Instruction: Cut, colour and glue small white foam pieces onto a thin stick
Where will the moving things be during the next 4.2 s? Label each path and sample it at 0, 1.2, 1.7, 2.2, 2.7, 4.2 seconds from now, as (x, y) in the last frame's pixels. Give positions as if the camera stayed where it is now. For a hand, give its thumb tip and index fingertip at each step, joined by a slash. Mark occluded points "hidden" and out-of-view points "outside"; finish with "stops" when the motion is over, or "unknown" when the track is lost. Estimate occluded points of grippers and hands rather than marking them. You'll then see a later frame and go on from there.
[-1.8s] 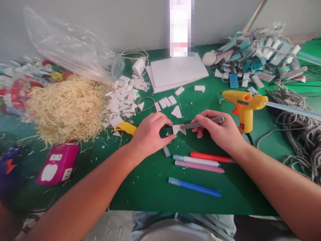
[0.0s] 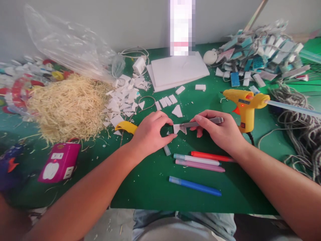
grey marker pen: (202, 123) (202, 125) (201, 123) (201, 123) (202, 123) (211, 116)
left hand: (173, 132)/(171, 126) (173, 132)/(171, 126) (173, 132)/(171, 126) (173, 132)/(171, 125) (173, 132)/(171, 125) (175, 135)/(177, 123)
right hand: (191, 115)/(193, 125) (189, 118)/(193, 127) (190, 116)/(192, 126) (188, 118)/(193, 128) (191, 115)/(193, 125) (198, 117)/(194, 108)

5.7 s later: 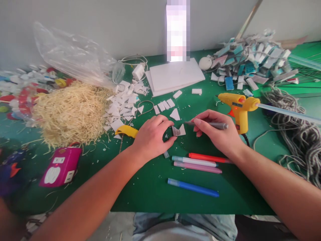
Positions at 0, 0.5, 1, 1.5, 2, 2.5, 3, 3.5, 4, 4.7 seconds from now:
grey marker pen: (207, 125) (206, 126) (205, 127) (204, 127) (201, 127) (202, 130) (201, 126) stops
right hand: (193, 121)/(194, 125) (194, 119)/(196, 127) (189, 120)/(196, 129) (189, 121)/(192, 128) (186, 125)/(188, 129) (185, 126)/(191, 135) (187, 123)/(188, 128) (188, 123)/(191, 132) stops

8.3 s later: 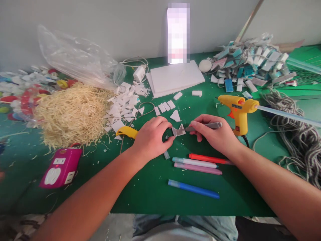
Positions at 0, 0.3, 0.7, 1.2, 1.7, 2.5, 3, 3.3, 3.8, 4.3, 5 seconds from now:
grey marker pen: (203, 127) (202, 125) (204, 127) (204, 126) (204, 124) (204, 124) (205, 125) (205, 128) (206, 128) (205, 123) (202, 119)
right hand: (189, 122)/(192, 131) (188, 121)/(191, 128) (188, 120)/(194, 131) (190, 119)/(193, 128) (190, 117)/(192, 126) (189, 119)/(192, 125) (191, 120)/(194, 129) (191, 122)/(195, 132) (192, 122)/(196, 132) (191, 115)/(194, 128) (190, 110)/(191, 124)

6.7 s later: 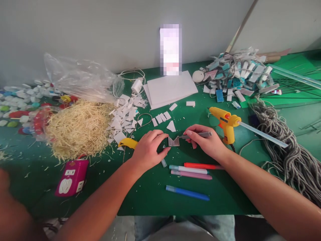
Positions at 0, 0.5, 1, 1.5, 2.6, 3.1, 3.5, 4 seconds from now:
left hand: (167, 143)/(168, 136) (170, 142)/(168, 137) (169, 142)/(168, 137) (168, 142)/(168, 137) (170, 143)/(171, 136) (170, 143)/(171, 136) (170, 143)/(170, 133) (176, 144)/(166, 138)
right hand: (184, 131)/(185, 137) (183, 132)/(185, 137) (183, 132)/(185, 137) (184, 129)/(186, 136) (179, 139)/(179, 142) (182, 136)/(183, 143) (181, 132)/(183, 137) (181, 132)/(182, 136)

